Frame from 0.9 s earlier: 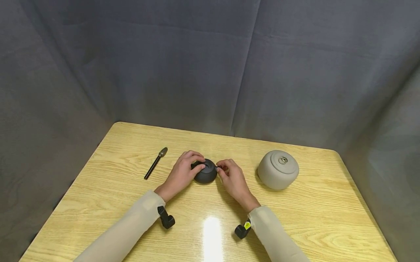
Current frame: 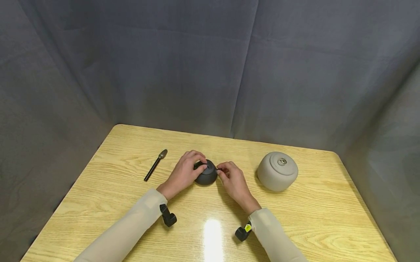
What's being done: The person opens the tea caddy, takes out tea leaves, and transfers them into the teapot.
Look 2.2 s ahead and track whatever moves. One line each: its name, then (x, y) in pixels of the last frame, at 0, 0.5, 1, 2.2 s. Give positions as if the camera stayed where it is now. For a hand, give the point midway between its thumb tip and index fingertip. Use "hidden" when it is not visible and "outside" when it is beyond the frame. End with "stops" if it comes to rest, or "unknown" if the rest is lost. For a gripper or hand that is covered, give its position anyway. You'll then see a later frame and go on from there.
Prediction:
small black teapot lid: (207, 167) (198, 155) stops
left hand: (208, 163) (201, 152) (198, 149) (200, 146)

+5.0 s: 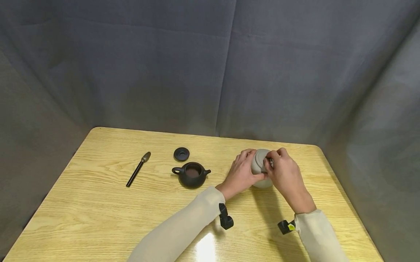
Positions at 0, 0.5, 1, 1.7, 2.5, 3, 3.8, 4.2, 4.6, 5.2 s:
grey tea caddy lid with metal ring: (266, 161) (267, 161) (267, 161) (267, 161) (280, 141) (292, 159) (296, 167) (294, 170) (294, 170) (297, 171)
right hand: (264, 157) (268, 155) (266, 154) (266, 155) (281, 137) (293, 152) (295, 160) (293, 163) stops

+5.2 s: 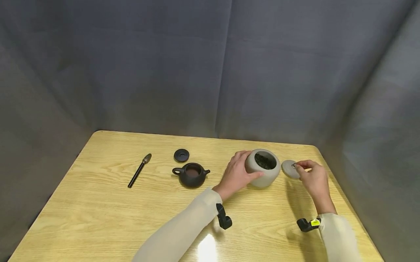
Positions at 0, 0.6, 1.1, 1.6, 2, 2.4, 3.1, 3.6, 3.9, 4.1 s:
black-handled tea scoop: (140, 170) (140, 170) (140, 170) (140, 170) (139, 168) (134, 167) (132, 156) (156, 156) (178, 158) (193, 155)
left hand: (256, 160) (228, 165) (192, 165) (143, 171) (139, 177) (133, 169) (131, 154) (148, 151) (169, 152) (185, 149)
right hand: (292, 163) (271, 160) (267, 160) stops

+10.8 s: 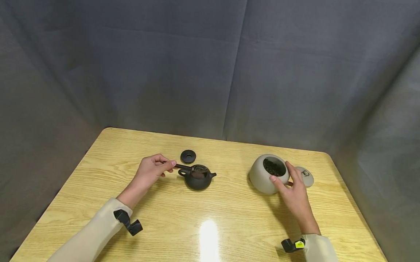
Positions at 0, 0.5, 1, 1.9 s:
black-handled tea scoop: (187, 167) (183, 169) (187, 170) (230, 157)
left hand: (177, 162) (179, 164) (184, 166) (225, 156)

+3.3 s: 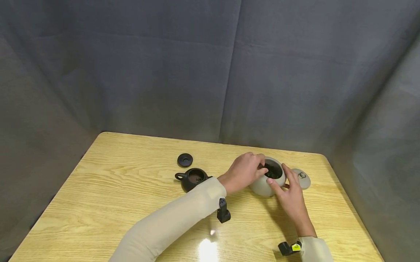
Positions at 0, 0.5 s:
black-handled tea scoop: (268, 170) (260, 165)
left hand: (263, 167) (254, 159)

